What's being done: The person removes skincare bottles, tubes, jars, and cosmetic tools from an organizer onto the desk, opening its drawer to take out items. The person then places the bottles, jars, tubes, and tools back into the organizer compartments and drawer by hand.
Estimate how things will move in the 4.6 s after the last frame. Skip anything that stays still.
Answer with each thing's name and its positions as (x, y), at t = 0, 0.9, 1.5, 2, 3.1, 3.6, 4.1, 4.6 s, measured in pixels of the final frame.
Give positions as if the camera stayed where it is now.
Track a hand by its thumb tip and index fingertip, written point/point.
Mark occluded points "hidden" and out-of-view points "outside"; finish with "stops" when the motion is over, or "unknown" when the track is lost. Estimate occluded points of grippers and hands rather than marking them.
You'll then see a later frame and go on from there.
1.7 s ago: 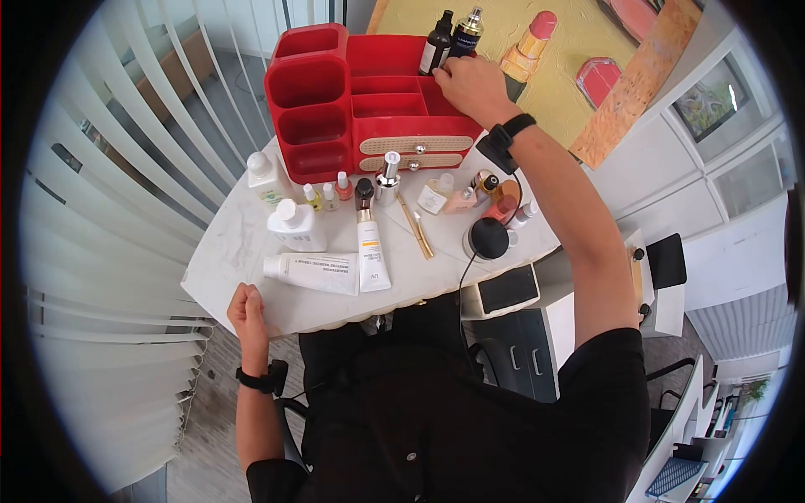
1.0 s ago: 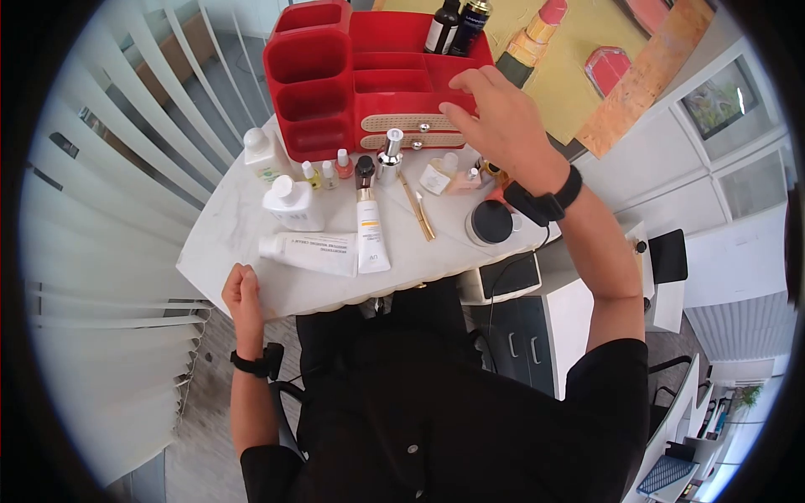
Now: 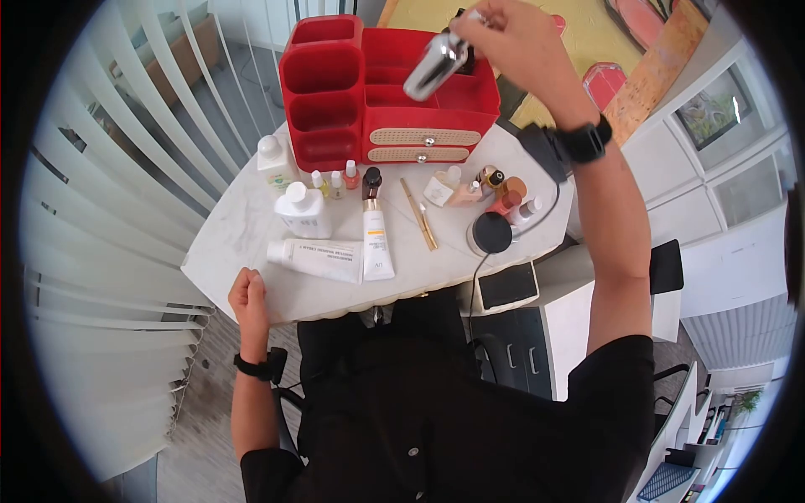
shiny silver bottle: (438, 60) (423, 40) stops
white sunscreen tube with orange stripe: (376, 243) (376, 243) (376, 243) (376, 243) (375, 252) (403, 247) (419, 19) (394, 26)
right hand: (461, 31)/(468, 30) (427, 18)/(440, 12) (444, 107)/(434, 105) (477, 152)/(471, 148) (379, 245)/(373, 243) (402, 245)/(394, 229) (407, 26)/(434, 6) (382, 44)/(411, 24)

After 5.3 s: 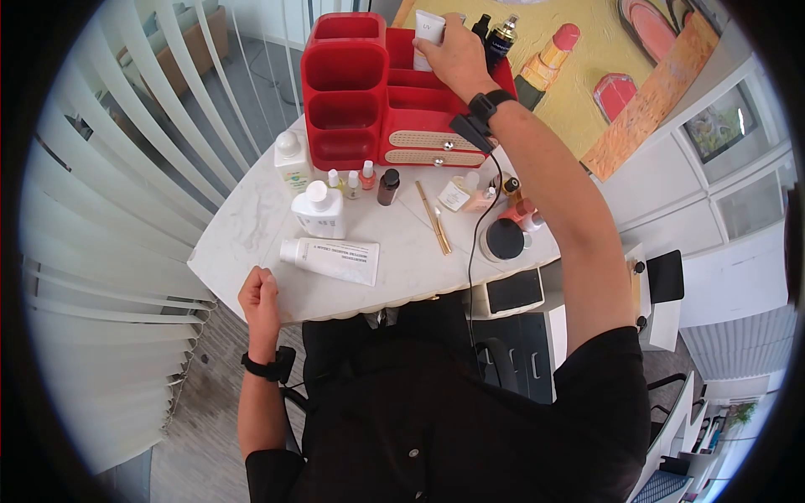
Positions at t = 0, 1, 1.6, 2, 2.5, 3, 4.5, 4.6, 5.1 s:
clear flat bottle with white label: (458, 192) (458, 192) (457, 193) (445, 91) (403, 46) stops
right hand: (415, 41)/(443, 29) (444, 22)/(445, 7) (465, 186)/(469, 171) (467, 74)/(470, 62) (410, 16)/(409, 15) (398, 26)/(401, 16) (396, 25)/(412, 21) (396, 24)/(409, 20) (412, 19)/(412, 18)

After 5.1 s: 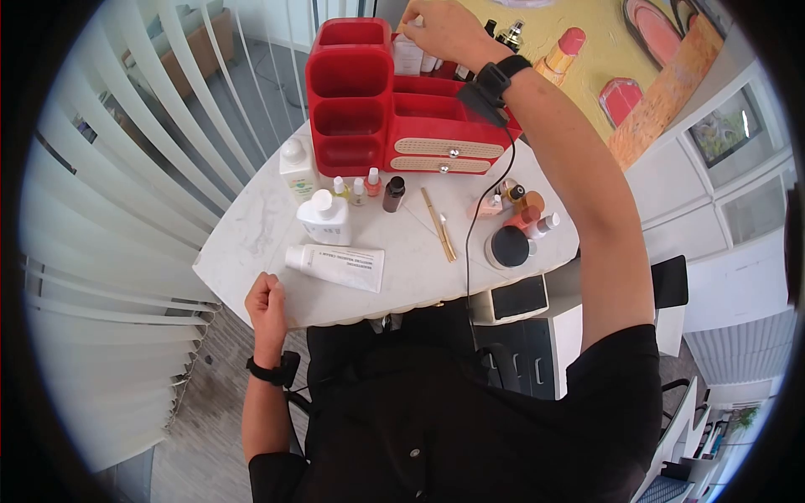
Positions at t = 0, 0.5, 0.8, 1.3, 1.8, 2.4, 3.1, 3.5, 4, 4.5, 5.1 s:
small brown bottle with black cap: (394, 194) (394, 194) (394, 194) (394, 194) (394, 194) (401, 189) (441, 55) (451, 61) stops
right hand: (417, 25)/(418, 24) (408, 24)/(399, 18) (410, 23)/(414, 24) (455, 51)/(456, 47) (510, 162)/(503, 152) (408, 188)/(405, 169) (455, 39)/(457, 34) (456, 54)/(456, 44) (452, 54)/(452, 50) (453, 58)/(448, 42) (561, 155)/(553, 148)

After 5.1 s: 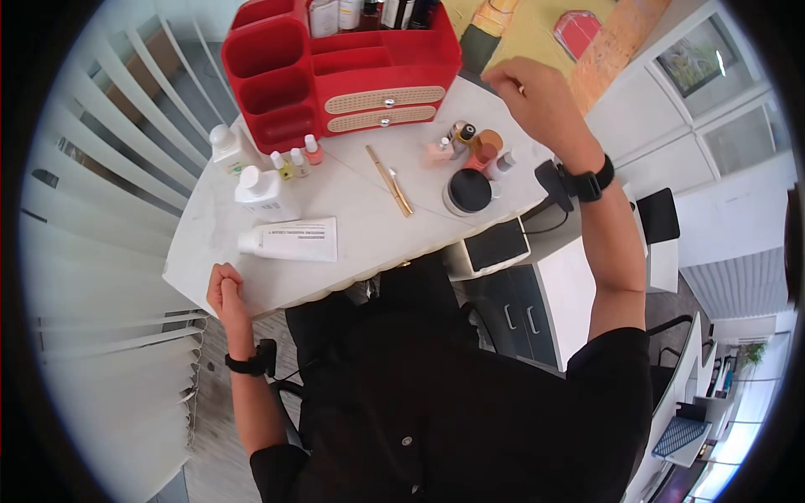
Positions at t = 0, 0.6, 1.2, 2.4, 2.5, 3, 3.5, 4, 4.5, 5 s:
pale pink perfume bottle: (436, 152) (436, 152) (425, 124) (338, 22) stops
small white bottle with silver collar: (501, 165) (501, 165) (501, 165) (501, 165) (501, 165) (501, 165) (501, 165) (501, 165) (524, 149) (360, 9)
right hand: (501, 80)/(492, 75) (474, 138)/(471, 126) (439, 107)/(440, 102) (350, 1)/outside outside (539, 90)/(532, 83) (505, 151)/(518, 126) (506, 171)/(525, 152) (524, 144)/(536, 143) (358, 7)/outside

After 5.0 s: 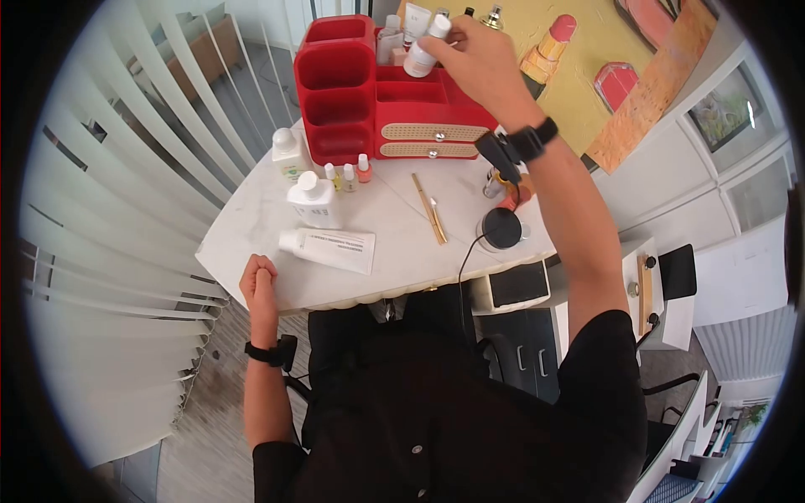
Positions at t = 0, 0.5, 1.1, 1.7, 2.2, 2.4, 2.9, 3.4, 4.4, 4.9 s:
small white bottle with silver collar: (426, 48) (389, 59) stops
dropper bottle with gold collar and black top: (494, 184) (494, 184) (494, 184) (494, 184) (497, 179) (496, 161) (430, 54) (414, 64) stops
coral orange bottle: (513, 201) (513, 201) (513, 201) (513, 201) (513, 201) (513, 201) (513, 201) (513, 201) (515, 198) (522, 157)
right hand: (426, 46)/(445, 37) (382, 60)/(395, 56) (501, 99)/(501, 91) (523, 195)/(534, 177) (502, 174)/(508, 168) (506, 157)/(512, 150) (439, 41)/(444, 35) (410, 54)/(417, 38) (517, 202)/(531, 177) (536, 153)/(544, 139)

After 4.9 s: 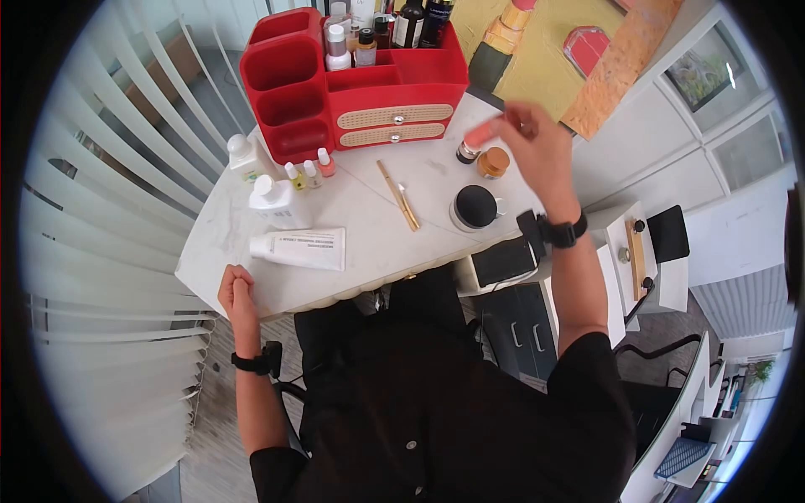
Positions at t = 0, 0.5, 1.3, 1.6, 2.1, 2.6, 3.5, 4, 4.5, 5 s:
coral orange bottle: (487, 131) (394, 39) (383, 45) stops
amber jar with tan lid: (493, 162) (493, 162) (493, 162) (493, 162) (493, 162) (493, 162) (440, 59) (415, 66) stops
small dark jar with silver lid: (468, 152) (468, 152) (468, 152) (468, 152) (468, 152) (468, 152) (468, 152) (468, 152) (468, 152) (486, 108)
right hand: (500, 125)/(508, 109) (397, 25)/(410, 5) (389, 42)/(396, 20) (472, 96)/(473, 91) (499, 217)/(514, 189) (480, 210)/(506, 166) (444, 65)/(462, 45) (420, 65)/(423, 54) (471, 141)/(484, 111) (484, 112)/(492, 97)

